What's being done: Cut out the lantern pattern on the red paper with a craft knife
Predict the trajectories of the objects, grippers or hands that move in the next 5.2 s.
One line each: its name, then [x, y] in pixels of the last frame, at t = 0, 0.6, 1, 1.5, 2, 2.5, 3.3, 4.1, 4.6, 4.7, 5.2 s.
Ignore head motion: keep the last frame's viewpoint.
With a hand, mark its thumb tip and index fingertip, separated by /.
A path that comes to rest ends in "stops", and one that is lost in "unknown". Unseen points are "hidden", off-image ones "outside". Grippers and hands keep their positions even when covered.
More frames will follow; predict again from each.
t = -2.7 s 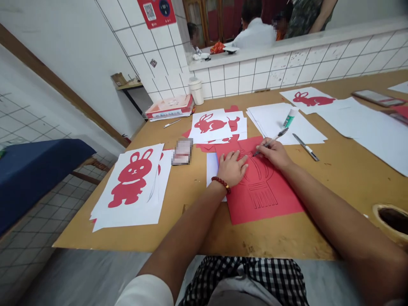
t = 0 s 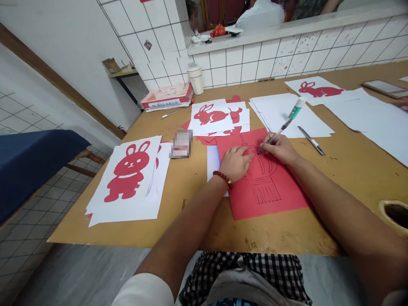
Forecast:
black and clear pen: [275, 136] [275, 138] [275, 137] [281, 140] [279, 140] [279, 140] [278, 141] [278, 142] [279, 142] [278, 142] [284, 141]
left hand: [247, 160]/[253, 156] [247, 160]/[253, 156] [247, 160]/[253, 156] [248, 160]/[253, 156] [248, 160]/[253, 156] [247, 161]/[253, 156] [247, 161]/[253, 156] [242, 154]/[240, 153] [242, 155]/[240, 153] [242, 154]/[240, 153] [234, 157]/[235, 151]
right hand: [259, 146]/[265, 146] [259, 147]/[266, 147] [258, 147]/[265, 148] [260, 144]/[271, 147] [260, 147]/[269, 148] [260, 148]/[270, 149] [260, 150]/[270, 151] stops

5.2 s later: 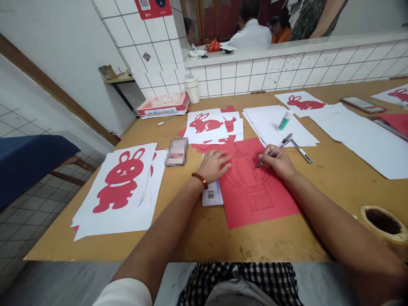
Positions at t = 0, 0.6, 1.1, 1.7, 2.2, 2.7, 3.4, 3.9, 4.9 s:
black and clear pen: [275, 150] [274, 155] [275, 155] [275, 155] [274, 157] [274, 157] [274, 160] stops
right hand: [257, 156]/[266, 160] [255, 160]/[265, 163] [256, 161]/[266, 164] [255, 162]/[266, 165] [255, 164]/[266, 166] [255, 165]/[267, 167] [254, 167]/[266, 169] stops

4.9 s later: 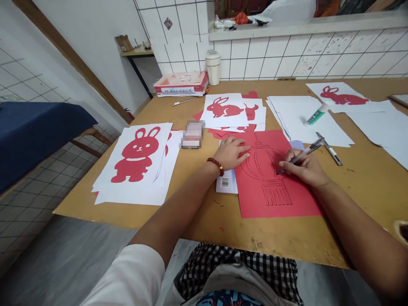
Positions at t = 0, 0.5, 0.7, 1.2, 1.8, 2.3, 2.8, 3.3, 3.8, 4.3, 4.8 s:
black and clear pen: [301, 156] [301, 157] [300, 157] [300, 156] [301, 154] [302, 153] [302, 152] [302, 151] [297, 137] [292, 138] [292, 138]
right hand: [278, 163]/[289, 166] [277, 164]/[287, 167] [277, 165]/[287, 168] [277, 163]/[287, 166] [277, 159]/[288, 163] [277, 157]/[287, 161] [276, 154]/[287, 159] [276, 154]/[286, 158] [276, 137]/[285, 142] [272, 140]/[280, 145] [271, 141]/[279, 145]

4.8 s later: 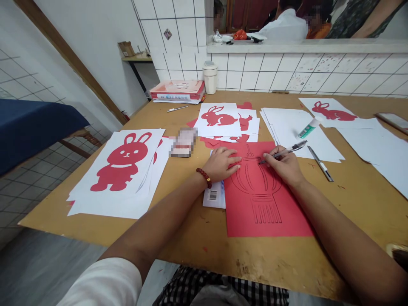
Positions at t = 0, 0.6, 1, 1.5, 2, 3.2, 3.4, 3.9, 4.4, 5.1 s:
black and clear pen: [282, 152] [283, 153] [283, 153] [283, 153] [284, 154] [288, 153] [292, 145] [273, 151] stops
right hand: [262, 154]/[270, 158] [262, 156]/[270, 160] [262, 157]/[271, 161] [263, 159]/[272, 162] [263, 160]/[273, 163] [267, 156]/[276, 159] [269, 145]/[275, 147] [254, 155]/[261, 158] stops

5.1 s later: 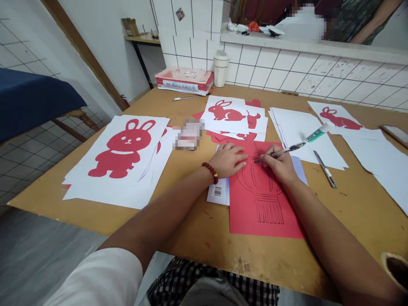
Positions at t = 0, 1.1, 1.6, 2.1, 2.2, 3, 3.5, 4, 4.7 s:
right hand: [260, 156]/[267, 159] [259, 157]/[266, 161] [259, 159]/[266, 163] [259, 161]/[266, 164] [259, 161]/[266, 164] [258, 163]/[265, 166] [257, 164]/[265, 167] [258, 166]/[266, 168] [257, 169]/[266, 170]

